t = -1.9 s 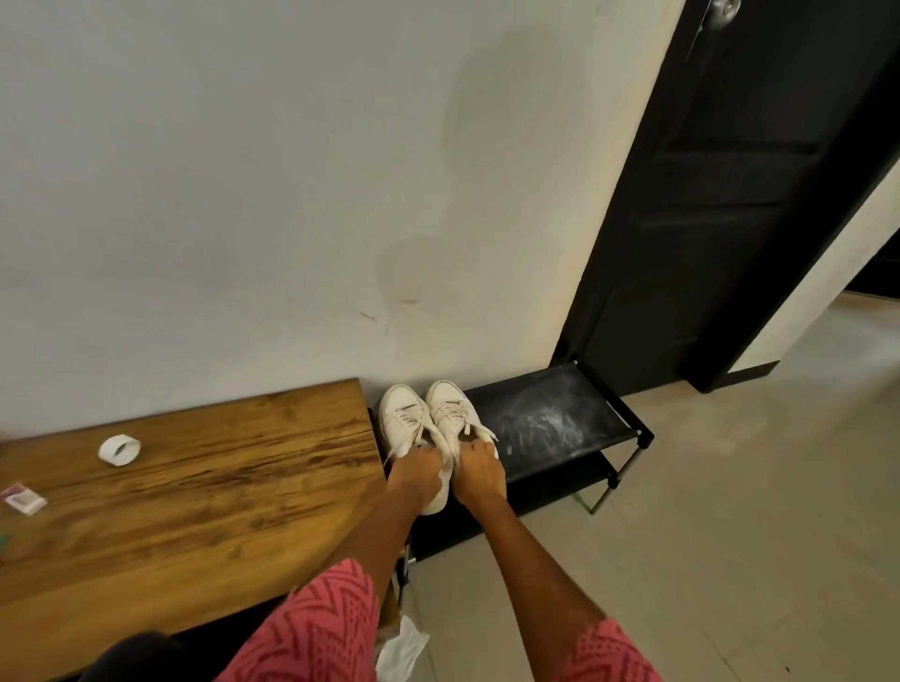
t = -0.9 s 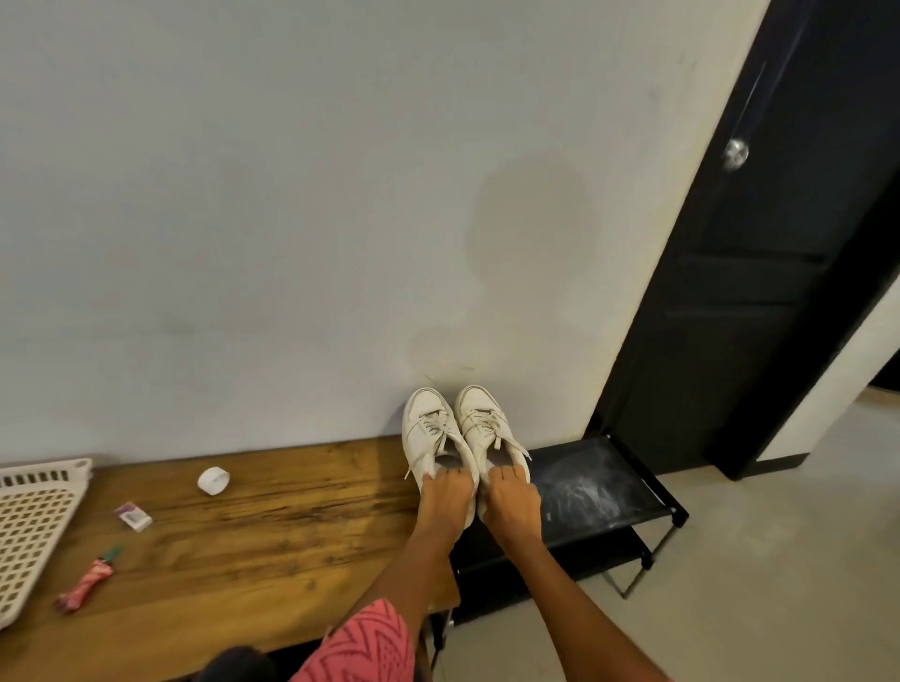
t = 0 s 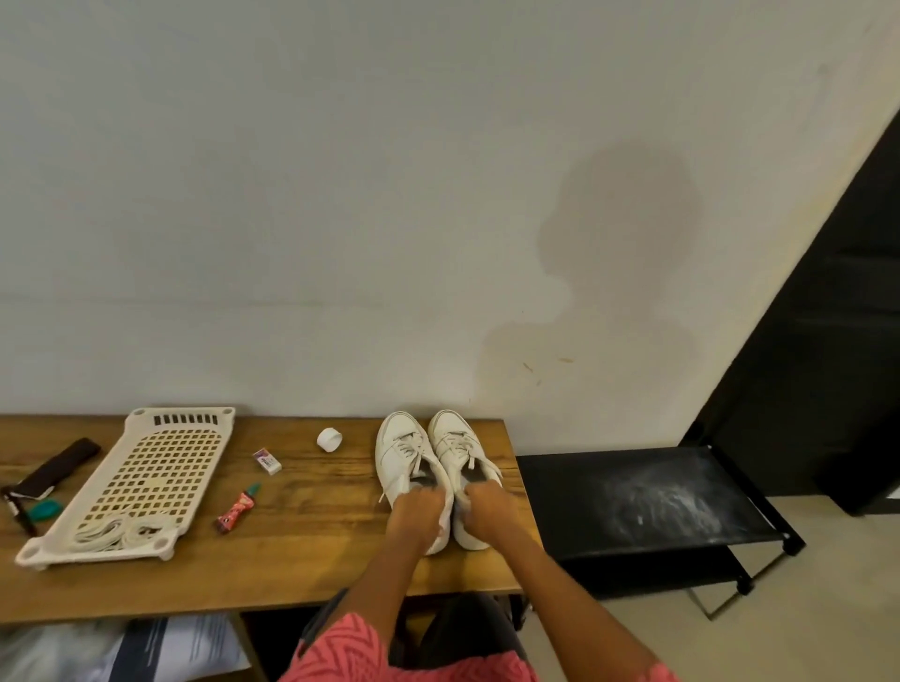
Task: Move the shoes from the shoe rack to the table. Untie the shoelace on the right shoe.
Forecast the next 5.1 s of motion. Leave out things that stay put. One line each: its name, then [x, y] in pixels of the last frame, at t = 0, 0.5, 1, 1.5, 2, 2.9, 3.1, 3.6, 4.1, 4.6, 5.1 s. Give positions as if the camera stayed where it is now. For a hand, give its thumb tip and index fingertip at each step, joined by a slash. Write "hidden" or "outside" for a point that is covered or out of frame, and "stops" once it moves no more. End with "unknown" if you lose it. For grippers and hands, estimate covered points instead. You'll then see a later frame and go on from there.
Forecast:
white sneaker: [411, 472] [410, 483] [442, 502] [466, 483] [461, 474] [451, 491] stops
white sneaker: [463, 467] [465, 460] [429, 447] [406, 482] [404, 479] [395, 478] stops
white shoelace: [406, 449] [407, 449] [453, 482] [464, 475] [461, 453] stops
left hand: [445, 519]/[441, 490] [388, 455]/[384, 452] [361, 447]/[361, 445] [399, 448]/[396, 419] [417, 468]/[388, 432] [406, 440]/[413, 425] [435, 434]/[442, 432] [446, 444]/[449, 444] [453, 442]/[450, 444] [387, 392]/[391, 408] [417, 429]/[427, 421]
right hand: [457, 501]/[465, 492] [435, 466]/[464, 435] [478, 447]/[466, 419] [416, 420]/[408, 417] [478, 455]/[475, 464] [478, 438]/[477, 457] [454, 429]/[465, 449] [469, 432]/[463, 430] [483, 440]/[480, 446] [454, 449]/[463, 432] [509, 434]/[509, 433]

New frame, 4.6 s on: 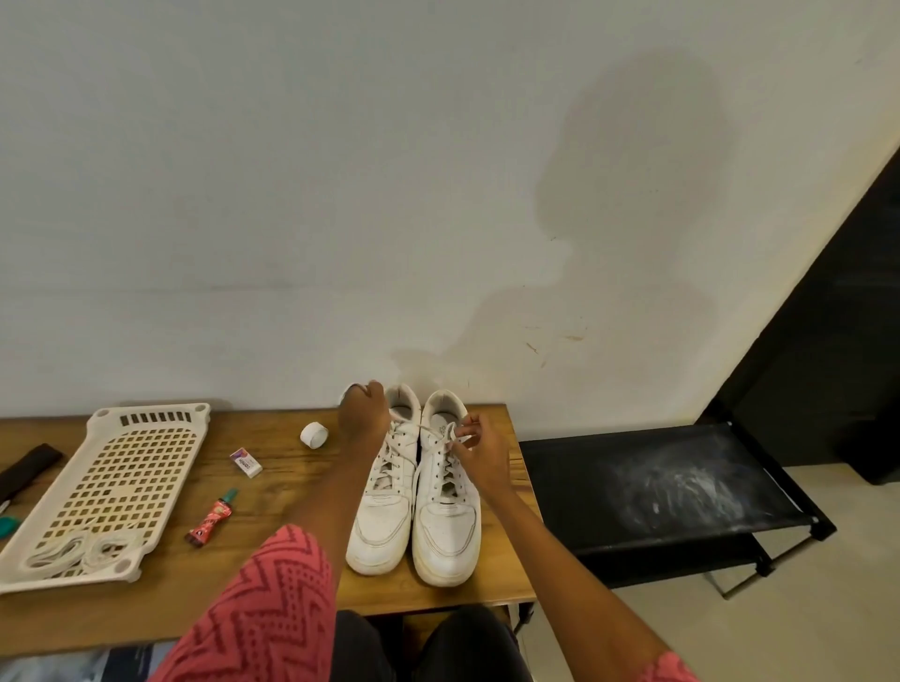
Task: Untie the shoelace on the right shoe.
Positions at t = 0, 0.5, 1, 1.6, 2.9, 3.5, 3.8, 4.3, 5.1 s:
left hand: [372, 385]/[378, 402] [407, 425]/[419, 415] [439, 431]/[440, 429] [433, 430]/[425, 425] [328, 472]/[320, 479] [435, 432]/[441, 431] [420, 437]/[429, 439] [428, 429]/[430, 439] [428, 430]/[434, 435]
right hand: [450, 445]/[460, 427] [512, 428]/[511, 427] [454, 445]/[449, 433] [466, 436]/[461, 442] [542, 449]/[557, 453] [454, 435]/[444, 424] [462, 442]/[457, 442] [447, 445]/[446, 450] [452, 430]/[453, 436]

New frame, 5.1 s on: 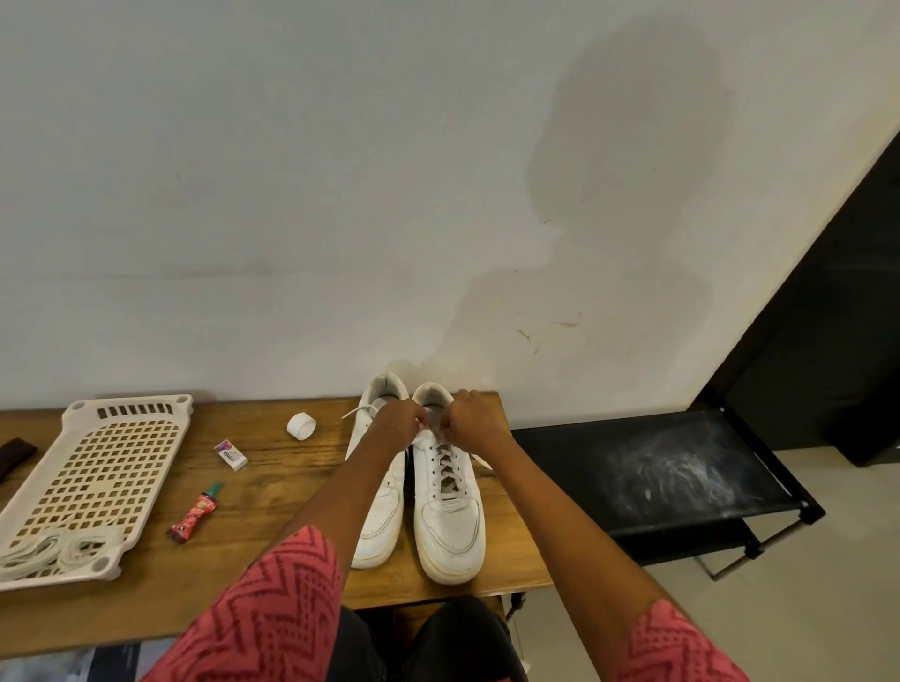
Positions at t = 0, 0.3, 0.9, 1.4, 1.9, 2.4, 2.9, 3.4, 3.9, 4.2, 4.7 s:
left hand: [418, 419]/[425, 425] [420, 418]/[426, 423] [419, 420]/[424, 423] [421, 420]/[426, 421] [416, 424]/[425, 425] [411, 422]/[419, 424] [413, 435]/[422, 425] [438, 430]/[437, 429] [435, 418]/[441, 426] [427, 422]/[421, 428] [436, 423]/[436, 429]
right hand: [442, 420]/[444, 426] [502, 414]/[497, 416] [476, 401]/[468, 397] [442, 419]/[433, 415] [442, 418]/[444, 424] [438, 431]/[438, 428] [510, 376]/[503, 385] [501, 425]/[505, 428] [445, 462]/[457, 471] [440, 462]/[454, 469] [442, 435]/[457, 449]

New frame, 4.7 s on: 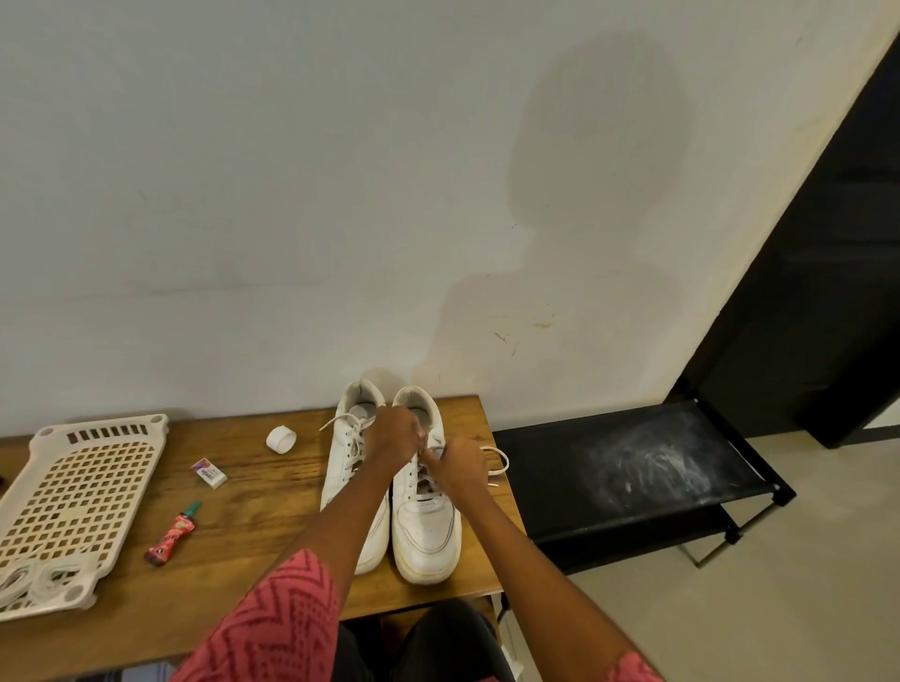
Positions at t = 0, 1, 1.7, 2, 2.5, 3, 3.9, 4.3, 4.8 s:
left hand: [416, 429]/[417, 435] [419, 429]/[421, 422] [357, 423]/[354, 410] [409, 458]/[395, 440] [383, 439]/[364, 427] [385, 434]/[395, 440] [412, 436]/[410, 438] [408, 439]/[409, 442] [419, 484]/[414, 470]
right hand: [422, 440]/[438, 453] [419, 444]/[442, 461] [420, 444]/[443, 469] [436, 456]/[443, 457] [440, 431]/[441, 432] [413, 448]/[422, 442] [426, 450]/[425, 445] [423, 448]/[422, 450] [425, 441]/[427, 438]

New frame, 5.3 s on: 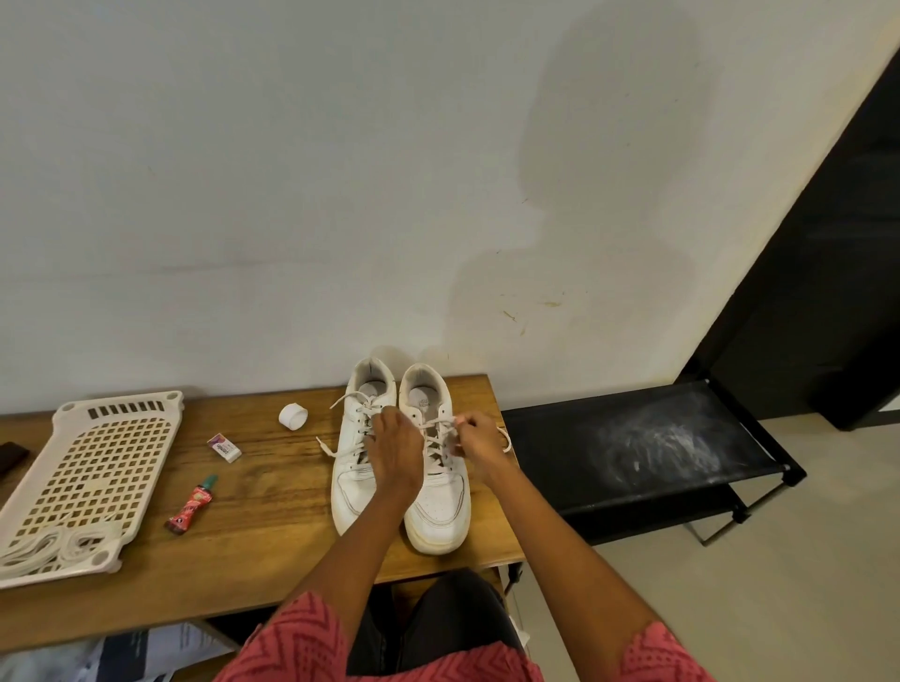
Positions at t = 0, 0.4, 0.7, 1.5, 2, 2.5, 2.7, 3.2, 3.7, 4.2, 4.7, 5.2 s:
left hand: [406, 430]/[402, 416] [422, 431]/[422, 419] [411, 421]/[416, 417] [394, 419]/[397, 412] [422, 412]/[424, 415] [373, 427]/[368, 416] [426, 405]/[427, 407] [400, 418]/[400, 414] [425, 419]/[424, 412] [380, 419]/[388, 415] [434, 421]/[424, 409] [417, 416]/[415, 423]
right hand: [459, 426]/[449, 427] [432, 419]/[433, 405] [450, 412]/[446, 413] [455, 415]/[455, 407] [430, 420]/[431, 404] [472, 424]/[471, 417] [430, 414]/[431, 400] [465, 414]/[462, 414] [426, 424]/[433, 402] [481, 419]/[475, 418] [455, 418]/[447, 418] [429, 415]/[442, 421]

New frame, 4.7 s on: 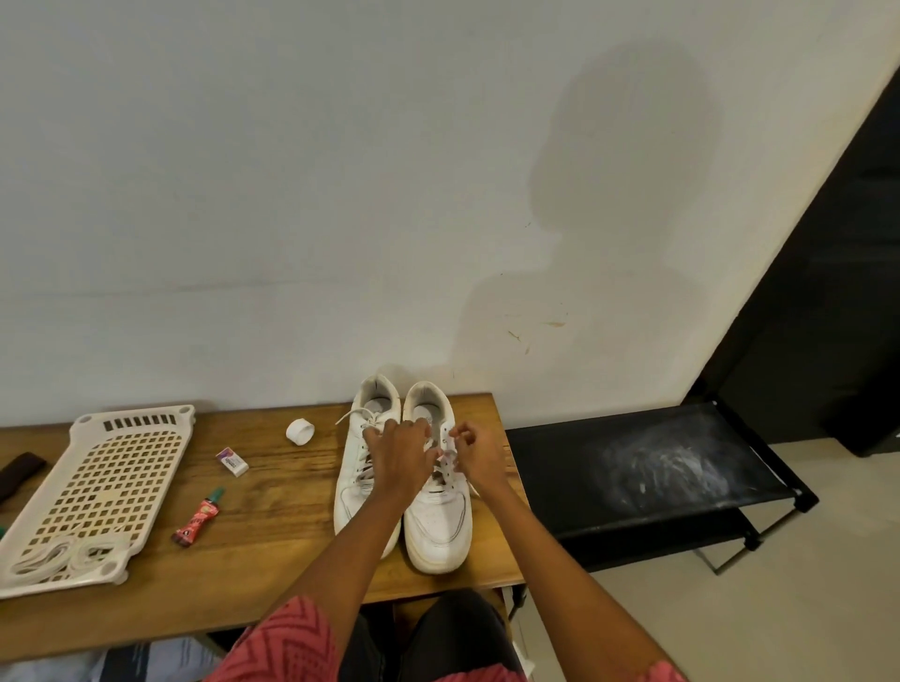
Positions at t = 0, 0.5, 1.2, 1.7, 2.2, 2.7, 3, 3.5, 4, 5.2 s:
left hand: [438, 438]/[427, 426] [421, 433]/[419, 440] [292, 544]/[286, 546] [406, 452]/[401, 457] [427, 456]/[431, 450] [431, 447]/[426, 442] [416, 460]/[413, 464] [421, 450]/[424, 442] [427, 456]/[424, 442] [373, 469]/[366, 451]
right hand: [458, 436]/[450, 436] [433, 432]/[445, 439] [491, 442]/[492, 447] [438, 456]/[435, 455] [435, 456]/[434, 449] [450, 454]/[443, 455] [456, 456]/[450, 456] [449, 448]/[446, 444] [440, 449]/[443, 438] [493, 450]/[487, 451]

